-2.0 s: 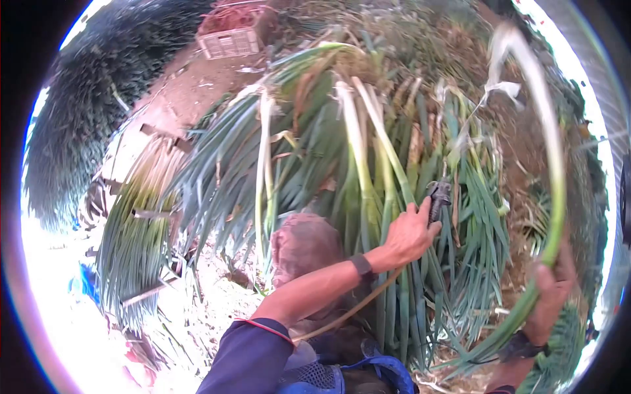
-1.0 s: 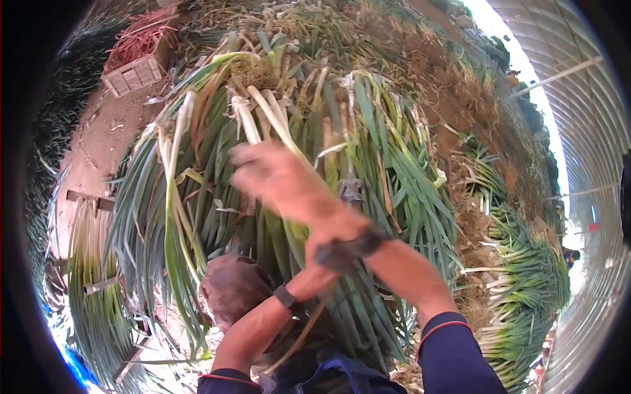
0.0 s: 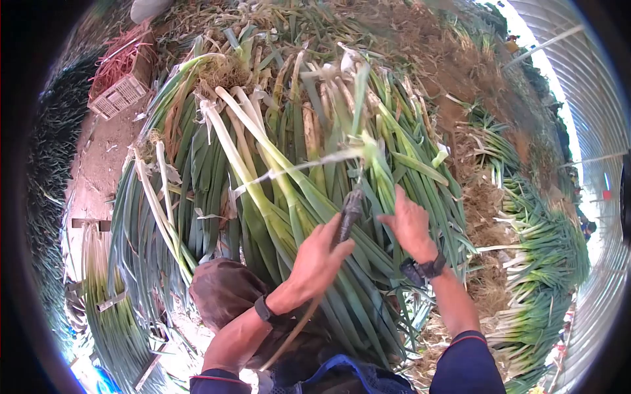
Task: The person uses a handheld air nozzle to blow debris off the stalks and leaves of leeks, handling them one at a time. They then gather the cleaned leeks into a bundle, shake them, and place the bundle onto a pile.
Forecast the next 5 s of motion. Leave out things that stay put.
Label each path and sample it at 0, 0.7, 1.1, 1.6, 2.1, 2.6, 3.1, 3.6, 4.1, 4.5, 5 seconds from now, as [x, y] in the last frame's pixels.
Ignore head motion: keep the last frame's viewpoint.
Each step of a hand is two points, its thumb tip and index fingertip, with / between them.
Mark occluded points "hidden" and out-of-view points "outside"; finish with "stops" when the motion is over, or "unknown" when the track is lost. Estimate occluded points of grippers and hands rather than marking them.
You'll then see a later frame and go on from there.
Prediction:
handheld air nozzle with hose: [349, 212] [330, 193] [326, 192] [322, 197] [367, 248] [375, 229] [374, 197] [304, 174] [264, 156] [333, 182] [368, 227]
white-stalked leek: [380, 177] [394, 226] [382, 220] [382, 220] [395, 217] [398, 261] [399, 262] [464, 224] [307, 187] stops
white-stalked leek: hidden hidden hidden hidden hidden hidden [427, 167] [427, 167] [405, 144] [402, 163] [394, 224]
strip of leek skin: [340, 156] [324, 155] [319, 169] [416, 95] hidden hidden hidden hidden hidden hidden hidden
left hand: [349, 243]/[334, 213] [332, 223]/[315, 197] [331, 226]/[312, 198] [326, 230]/[306, 201] [364, 280]/[351, 246] [374, 260]/[361, 232] [376, 219]/[365, 206] [301, 202]/[292, 184] [269, 193]/[260, 170] [335, 224]/[318, 193] [367, 259]/[355, 232]
right hand: [380, 217]/[399, 187] [393, 265]/[414, 230] [339, 174]/[345, 176] [439, 81]/[441, 77] [390, 224]/[400, 213] [387, 273]/[399, 255] [389, 276]/[400, 257] [423, 234]/[430, 194] [396, 165]/[412, 157] [405, 190]/[417, 178] [392, 264]/[405, 253]

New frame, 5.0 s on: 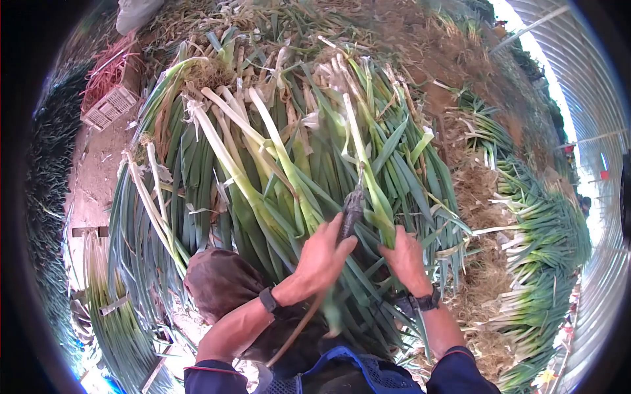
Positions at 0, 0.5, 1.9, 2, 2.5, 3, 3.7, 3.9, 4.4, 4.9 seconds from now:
handheld air nozzle with hose: [352, 209] [357, 180] [239, 135] [236, 134] [308, 146] [317, 150] [309, 147] [324, 174] [363, 230] [358, 204]
white-stalked leek: [380, 205] [387, 244] [341, 180] [314, 198] stops
slender leafy leek: hidden hidden [369, 124] [369, 124] [375, 127] [403, 126] [543, 59] [453, 126] [391, 194] [388, 242]
left hand: [352, 239]/[340, 215] [359, 199]/[345, 184] [253, 167]/[241, 148] [248, 165]/[240, 146] [314, 186]/[293, 160] [323, 186]/[303, 161] [313, 184]/[297, 159] [328, 216]/[310, 185] [358, 265]/[347, 236] [360, 229]/[350, 212]
right hand: [382, 246]/[395, 235] [388, 283]/[401, 270] [338, 198]/[348, 171] [326, 196]/[332, 176] [382, 147]/[387, 131] [406, 140]/[413, 129] [543, 78]/[544, 61] [459, 150]/[460, 137] [384, 215]/[388, 195] [387, 269]/[395, 236]

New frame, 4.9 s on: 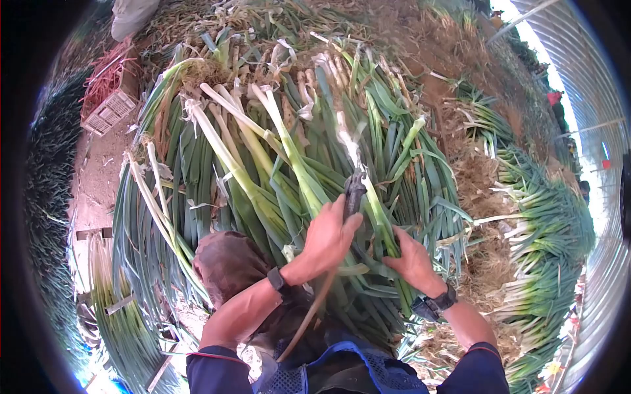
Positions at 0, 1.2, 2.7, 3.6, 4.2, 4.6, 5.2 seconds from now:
handheld air nozzle with hose: [354, 192] [355, 215] [365, 184] [349, 157] [287, 134] [313, 132] [348, 179]
slender leafy leek: [385, 229] [385, 211] [392, 207] [394, 216] [293, 188] stops
thin leek: hidden hidden hidden hidden [374, 105] [381, 106] [360, 167]
left hand: [356, 216]/[346, 200] [348, 244]/[337, 214] [364, 215]/[349, 189] [349, 187]/[335, 163] [297, 175]/[271, 145] [321, 169]/[298, 143] [348, 203]/[337, 184]
right hand: [386, 257]/[393, 223] [395, 216]/[399, 214] [388, 216]/[393, 201] [391, 220]/[390, 197] [371, 119]/[380, 108] [377, 113]/[386, 113] [358, 184]/[367, 176]

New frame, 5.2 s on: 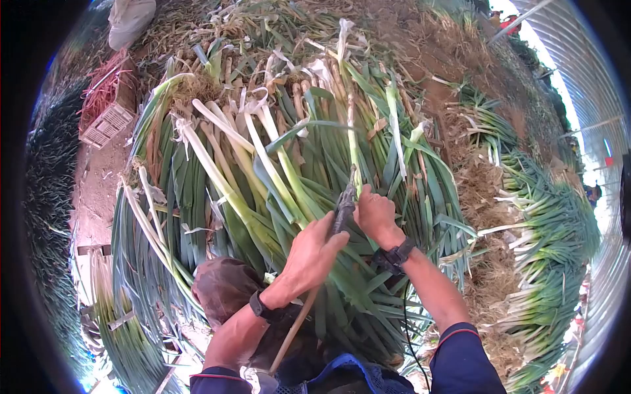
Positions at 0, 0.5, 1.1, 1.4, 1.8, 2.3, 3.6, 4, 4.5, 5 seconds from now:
handheld air nozzle with hose: [344, 207] [350, 218] [360, 216] [361, 218] [338, 198] [337, 197] [329, 198] [344, 210] [355, 203] [359, 198]
thin leek: [359, 187] [369, 190] [397, 262] [404, 263] [524, 75] [303, 27] [303, 27] hidden hidden hidden
small thin leek: hidden hidden hidden hidden hidden [380, 108] [380, 108] [365, 179] [376, 197] [379, 215]
left hand: [343, 235]/[332, 211] [347, 249]/[339, 230] [358, 239]/[347, 227] [360, 247]/[347, 232] [343, 228]/[323, 203] [341, 231]/[321, 204] [332, 225]/[318, 203] [346, 241]/[329, 215] [359, 230]/[342, 207] [363, 219]/[348, 207]
right hand: [357, 205]/[366, 197] [376, 209]/[377, 201] [393, 273]/[402, 258] [401, 273]/[407, 260] [522, 82]/[504, 84] [387, 128]/[417, 105] [413, 259]/[421, 243] [356, 195]/[368, 179] [370, 217]/[383, 200] [372, 238]/[386, 218]

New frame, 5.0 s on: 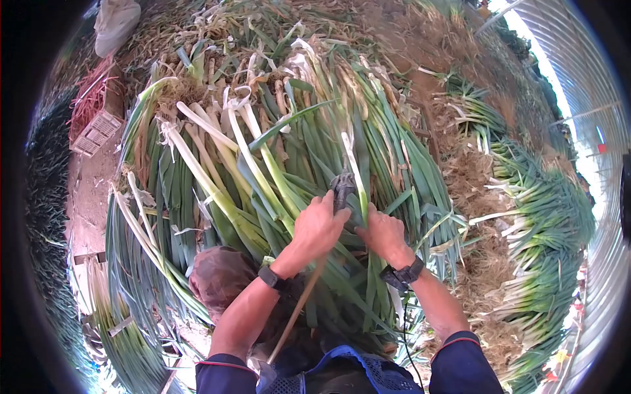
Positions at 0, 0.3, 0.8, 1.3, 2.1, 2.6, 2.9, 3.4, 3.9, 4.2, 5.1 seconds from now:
handheld air nozzle with hose: [342, 191] [334, 186] [260, 145] [294, 159] [341, 209] [347, 187] [352, 199] [351, 213] [355, 222] [336, 205] [303, 168]
small thin leek: [365, 207] [369, 206] [324, 198] stops
thick white-stalked leek: hidden hidden hidden [383, 160] [367, 174] [381, 218] [380, 224] [389, 196] [388, 192] [380, 224] [270, 192]
left hand: [346, 212]/[332, 200] [334, 207]/[321, 194] [270, 181]/[254, 161] [302, 192]/[281, 168] [341, 240]/[326, 213] [349, 212]/[336, 202] [352, 220]/[341, 211] [351, 247]/[344, 228] [354, 258]/[343, 228] [329, 227]/[322, 212] [311, 204]/[288, 179]
right hand: [359, 230]/[372, 209] [360, 219]/[372, 199] [374, 166]/[386, 144] [386, 196]/[397, 191] [368, 197]/[381, 176] [384, 249]/[388, 220] [383, 250]/[385, 229] [388, 215]/[397, 196] [385, 214]/[398, 195] [379, 253]/[390, 227] [392, 164]/[398, 158]

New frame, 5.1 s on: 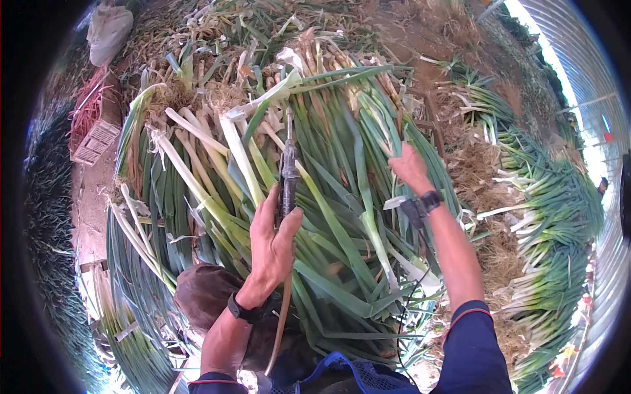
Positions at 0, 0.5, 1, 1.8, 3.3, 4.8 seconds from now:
handheld air nozzle with hose: [288, 172] [274, 172] [282, 180] [342, 248] [330, 260] [329, 247]
leek with withered outer leaves: [383, 133] [348, 157] [346, 174] [365, 186] [375, 234] [378, 252]
left hand: [296, 212]/[275, 185] [281, 213]/[264, 186] [288, 222]/[271, 194] [340, 286]/[328, 251] [327, 297]/[317, 261] [332, 281]/[322, 251]
right hand: [392, 160]/[399, 153] [366, 249]/[383, 222] [354, 241]/[364, 205] [356, 219]/[384, 175] [388, 237]/[397, 217] [386, 274]/[400, 265]

